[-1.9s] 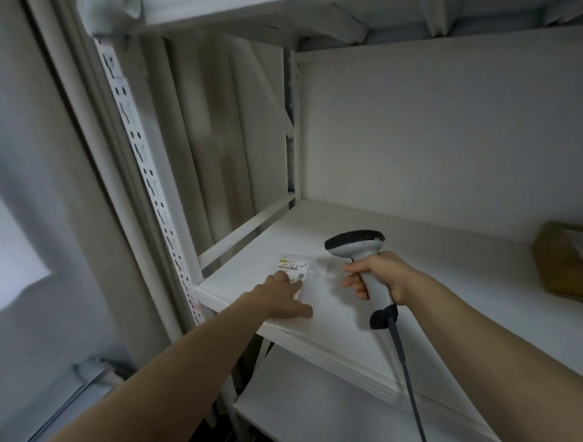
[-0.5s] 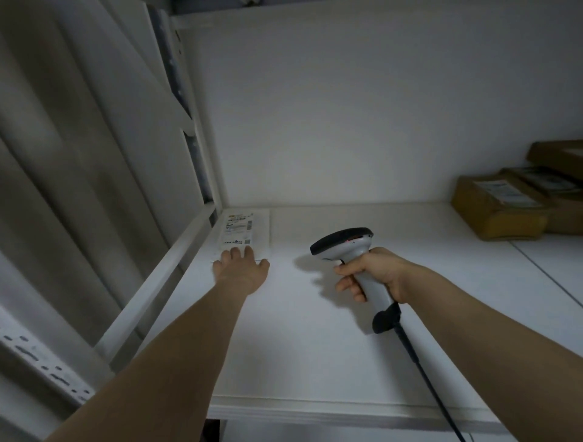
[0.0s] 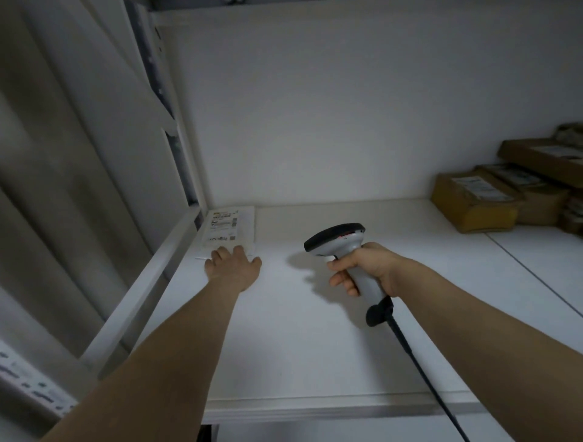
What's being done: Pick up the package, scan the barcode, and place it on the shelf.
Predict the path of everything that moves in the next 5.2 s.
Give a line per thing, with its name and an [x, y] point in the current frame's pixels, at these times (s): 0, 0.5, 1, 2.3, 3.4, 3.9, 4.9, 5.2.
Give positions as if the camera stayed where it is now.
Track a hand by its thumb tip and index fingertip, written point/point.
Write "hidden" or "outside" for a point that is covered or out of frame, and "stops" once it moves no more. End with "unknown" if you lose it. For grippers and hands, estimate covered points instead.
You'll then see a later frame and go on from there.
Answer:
gray and black barcode scanner: [351, 259] [379, 264] outside hidden hidden hidden hidden hidden
left hand: [254, 258]/[236, 250] [297, 243]/[278, 230] outside unknown
right hand: [328, 272]/[332, 269] [354, 277]/[357, 275] outside unknown

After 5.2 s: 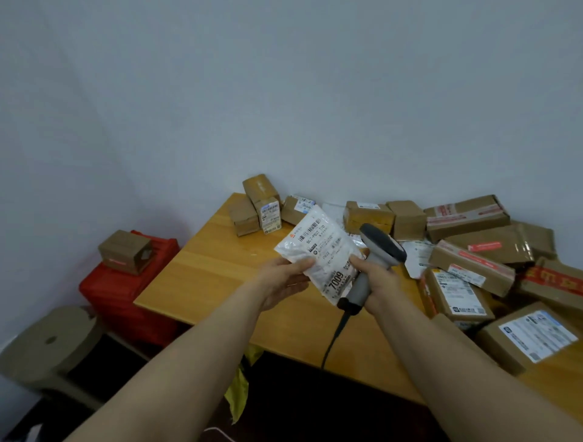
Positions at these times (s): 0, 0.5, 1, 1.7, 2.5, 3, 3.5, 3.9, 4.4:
gray and black barcode scanner: [372, 263] [348, 254] [341, 259] [343, 256] [335, 263] [304, 289] [260, 333] outside hidden
white plastic package marked 7009: [322, 253] [281, 238] [272, 247] [259, 247] [251, 234] [208, 251] [146, 297] outside hidden
left hand: [315, 264]/[310, 262] [281, 241]/[276, 233] [260, 243]/[262, 237] [248, 244]/[250, 238] [237, 232]/[237, 225] [195, 250]/[194, 246] [139, 288]/[137, 281] outside unknown
right hand: [343, 260]/[351, 261] [322, 256]/[327, 260] [313, 267]/[323, 271] [314, 265]/[326, 267] [312, 279]/[320, 276] [285, 313]/[296, 308] [236, 366]/[246, 351] outside unknown

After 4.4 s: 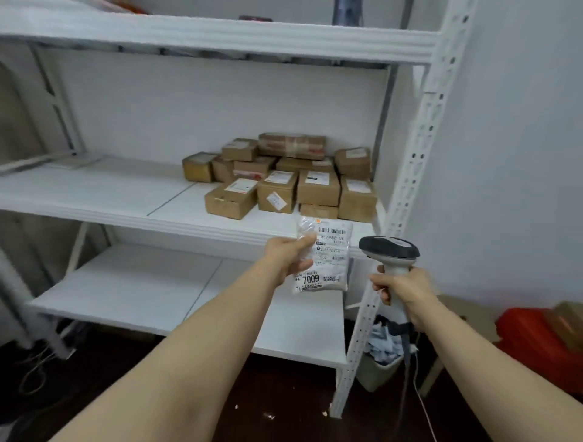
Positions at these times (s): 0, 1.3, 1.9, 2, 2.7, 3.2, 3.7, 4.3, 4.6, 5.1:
gray and black barcode scanner: [394, 271] [89, 177] [63, 168] [59, 168] [36, 170] [50, 171] [95, 189] [174, 380] outside hidden
white plastic package marked 7009: [322, 254] [8, 167] outside [2, 170] outside outside outside hidden hidden hidden
left hand: [317, 235]/[311, 245] [12, 186]/[7, 178] outside [0, 176]/[5, 175] [22, 175]/[26, 168] [37, 176]/[37, 161] [100, 186]/[112, 180] [203, 312]/[228, 299] [328, 398]/[357, 384] outside
right hand: [369, 281]/[377, 277] [73, 175]/[78, 178] [49, 167]/[51, 170] [43, 167]/[46, 171] [23, 168]/[27, 172] [37, 168]/[45, 172] [88, 183]/[96, 188] [173, 365]/[175, 369] outside outside

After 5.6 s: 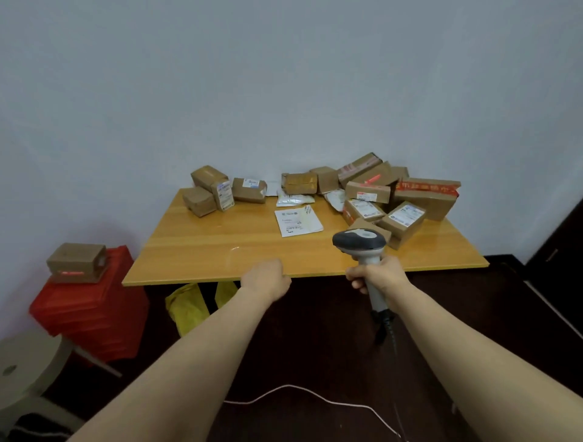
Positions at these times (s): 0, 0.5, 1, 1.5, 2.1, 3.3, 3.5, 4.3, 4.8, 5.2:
gray and black barcode scanner: [368, 262] [331, 217] [325, 215] [329, 204] [315, 188] [231, 194] [245, 187] [229, 196] [222, 193] [220, 191]
white envelope with yellowish tape: [298, 221] [298, 221] [298, 219] [297, 205] [274, 194] [176, 203] [181, 205] [144, 213] [135, 220] [131, 223]
left hand: [285, 273]/[278, 267] [278, 227]/[280, 229] [293, 230]/[284, 232] [283, 212]/[279, 211] [262, 224]/[262, 218] [142, 213]/[137, 202] [140, 220]/[136, 209] [128, 223]/[116, 211] [123, 231]/[107, 221] [119, 234]/[102, 225]
right hand: [347, 273]/[354, 266] [319, 223]/[322, 219] [315, 222]/[317, 219] [319, 211]/[322, 208] [300, 196]/[305, 188] [212, 205]/[216, 202] [225, 191]/[238, 184] [208, 204]/[214, 208] [200, 209]/[211, 207] [199, 208]/[209, 205]

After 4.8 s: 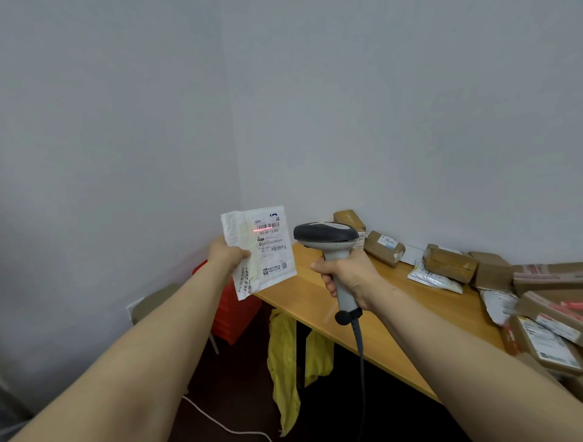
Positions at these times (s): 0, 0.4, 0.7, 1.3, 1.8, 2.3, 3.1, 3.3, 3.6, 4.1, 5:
gray and black barcode scanner: [336, 260] [336, 256] [330, 253] [205, 302] outside hidden hidden hidden hidden hidden hidden
white envelope with yellowish tape: [260, 251] [257, 250] [256, 252] [92, 347] hidden hidden hidden hidden hidden hidden hidden
left hand: [249, 256]/[243, 243] [246, 256]/[240, 244] [235, 258]/[234, 250] [81, 365]/[89, 350] unknown
right hand: [310, 267]/[320, 270] [309, 265]/[319, 267] [304, 262]/[315, 257] [176, 323]/[192, 313] outside unknown

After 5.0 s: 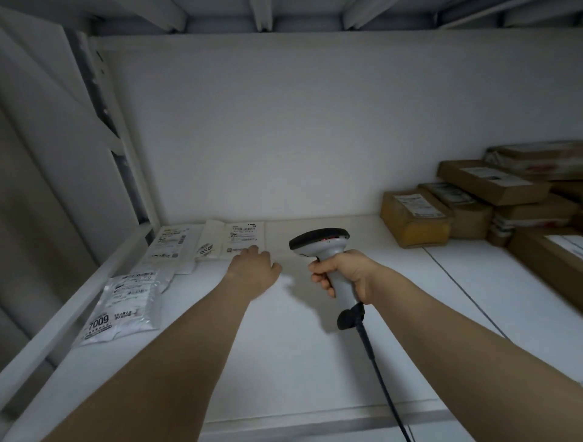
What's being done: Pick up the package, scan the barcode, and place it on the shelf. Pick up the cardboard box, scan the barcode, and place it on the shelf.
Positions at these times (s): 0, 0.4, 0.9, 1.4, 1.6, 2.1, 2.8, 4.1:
gray and black barcode scanner: [332, 265] [578, 335] hidden hidden hidden hidden hidden hidden
white envelope with yellowish tape: [231, 240] [255, 251] hidden hidden hidden hidden hidden hidden
left hand: [273, 262]/[262, 256] [452, 294]/[433, 288] outside unknown
right hand: [309, 273]/[312, 272] [531, 340]/[537, 339] unknown

